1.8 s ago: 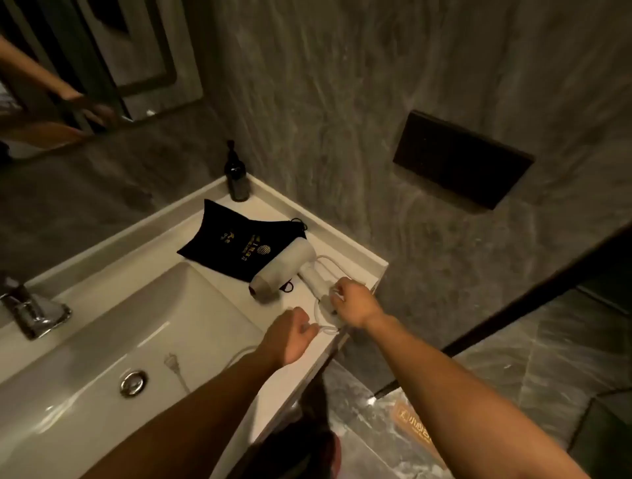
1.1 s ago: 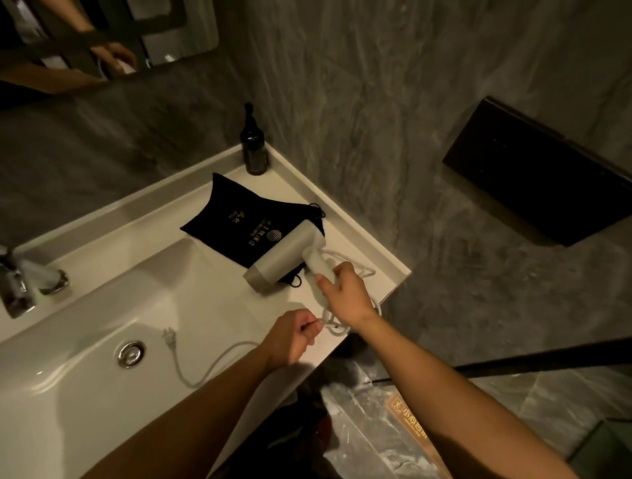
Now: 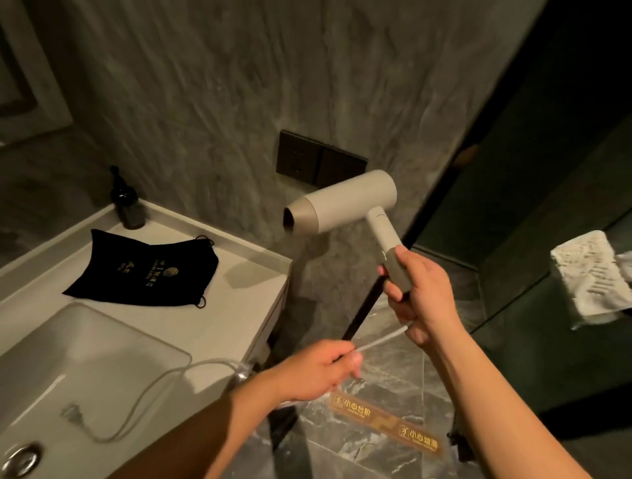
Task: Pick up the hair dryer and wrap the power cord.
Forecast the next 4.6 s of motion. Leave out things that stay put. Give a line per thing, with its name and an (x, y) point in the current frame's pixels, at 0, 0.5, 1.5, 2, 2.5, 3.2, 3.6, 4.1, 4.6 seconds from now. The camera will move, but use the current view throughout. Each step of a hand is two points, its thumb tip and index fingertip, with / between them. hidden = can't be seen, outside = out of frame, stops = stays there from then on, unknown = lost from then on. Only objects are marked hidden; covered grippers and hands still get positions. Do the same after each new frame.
white corded hair dryer: (359, 205) (449, 296) (505, 304) (446, 373) (532, 303) (483, 383) (534, 433) (522, 354) (484, 396)
left hand: (363, 356)/(361, 376) (409, 352)/(385, 356) (453, 384)/(433, 401) (529, 308)/(510, 299) (483, 390)/(458, 409) (541, 326)/(523, 346) (512, 340)/(490, 334) (516, 405)/(494, 410) (502, 313)/(479, 311)
right hand: (394, 248)/(382, 263) (489, 323)/(476, 321) (563, 362)/(520, 358) (504, 378)/(505, 400) (593, 358)/(550, 363) (539, 392)/(552, 423) (616, 435)/(585, 446) (559, 384)/(572, 419) (563, 394)/(538, 407)

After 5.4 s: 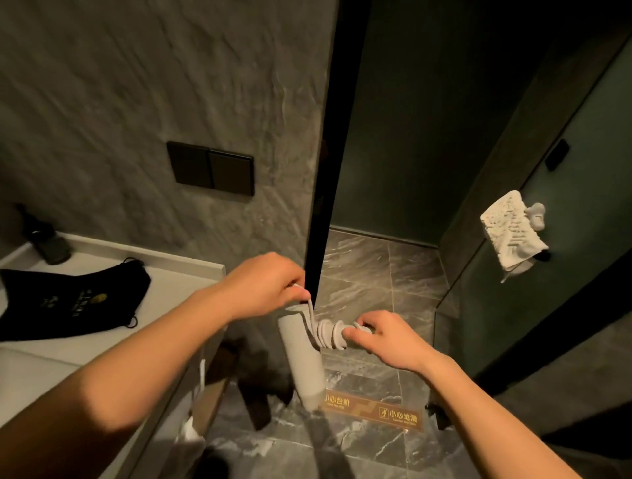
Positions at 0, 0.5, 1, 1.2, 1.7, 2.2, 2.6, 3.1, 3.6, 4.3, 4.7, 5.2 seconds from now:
white corded hair dryer: (309, 344) (281, 281) (292, 304) (262, 352) (284, 246) (264, 346) (248, 331) (287, 290) (234, 367) (258, 356) (241, 374) (251, 345)
left hand: (311, 293)/(293, 293) (277, 306)/(278, 326) (274, 300)/(257, 307) (283, 268)/(260, 266) (278, 331)/(274, 353) (277, 277)/(253, 279) (258, 294)/(253, 304) (262, 327)/(254, 337) (272, 269)/(255, 273) (287, 319)/(281, 326) (309, 306)/(297, 306) (170, 317)/(179, 317)
right hand: (345, 328)/(368, 342) (339, 286)/(330, 302) (321, 297)/(339, 318) (302, 320)/(326, 334) (338, 265)/(327, 280) (304, 322)/(327, 339) (312, 301)/(303, 316) (318, 293)/(332, 319) (298, 327)/(300, 342) (297, 325)/(316, 345) (285, 354)/(303, 361) (296, 343)/(310, 361)

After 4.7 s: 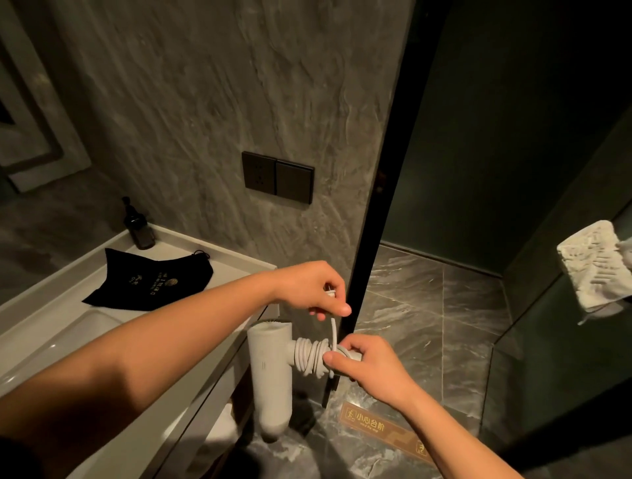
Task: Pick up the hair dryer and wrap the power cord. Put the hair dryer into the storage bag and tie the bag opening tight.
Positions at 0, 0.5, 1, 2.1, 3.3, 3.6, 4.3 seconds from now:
white corded hair dryer: (282, 365) (293, 341) (257, 291) (259, 289) (223, 309) (223, 313) (218, 317)
black drawstring storage bag: (150, 281) (150, 281) (150, 281) (171, 285) (170, 304) (169, 300) (165, 299)
left hand: (351, 312)/(340, 310) (227, 304)/(234, 305) (181, 296)/(180, 301) (201, 297)/(201, 299) (214, 298)/(213, 298) (213, 300)/(213, 299) (205, 303)/(207, 300)
right hand: (324, 354)/(341, 365) (335, 347)/(347, 367) (281, 304)/(278, 314) (276, 306)/(271, 315) (232, 306)/(231, 318) (221, 300)/(222, 314) (215, 316)/(213, 318)

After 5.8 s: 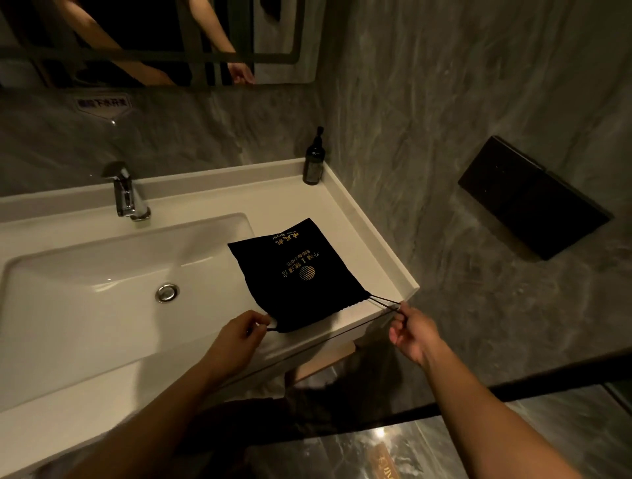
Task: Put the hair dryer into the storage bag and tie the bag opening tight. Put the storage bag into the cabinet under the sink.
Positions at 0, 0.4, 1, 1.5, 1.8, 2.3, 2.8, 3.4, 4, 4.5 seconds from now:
black drawstring storage bag: (296, 276) (293, 268) (305, 267) (297, 276) (299, 280) (312, 281) (312, 291) (365, 399) (354, 427) (348, 395)
left hand: (262, 326)/(268, 326) (229, 276)/(237, 279) (212, 211)/(219, 212) (326, 269)/(337, 273) (340, 260)/(354, 254) (321, 249)/(304, 237) (314, 269)/(308, 265) (357, 369)/(347, 348) (345, 404)/(346, 390) (307, 384)/(305, 363)
right hand: (400, 306)/(399, 310) (433, 319)/(430, 322) (509, 385)/(510, 382) (328, 284)/(330, 271) (332, 268)/(331, 276) (340, 301)/(363, 301) (330, 320)/(332, 319) (389, 441)/(390, 432) (367, 456)/(367, 452) (359, 420)/(360, 417)

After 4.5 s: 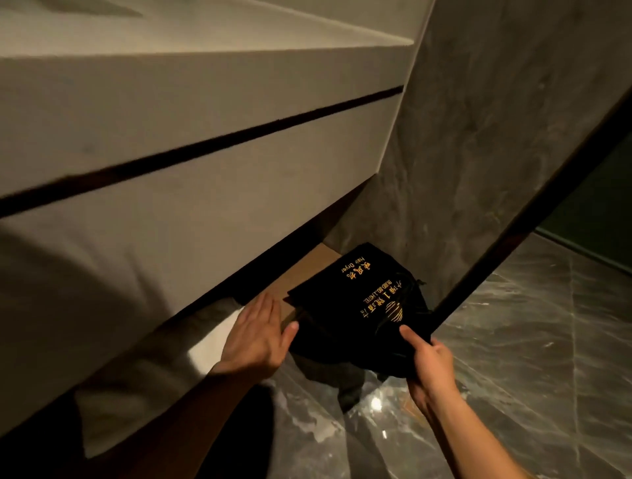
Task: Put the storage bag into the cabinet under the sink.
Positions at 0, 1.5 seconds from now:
black drawstring storage bag: (363, 308) (288, 251)
left hand: (293, 320)/(275, 298) (288, 336)/(277, 298)
right hand: (398, 332)/(396, 329) (308, 264)/(321, 255)

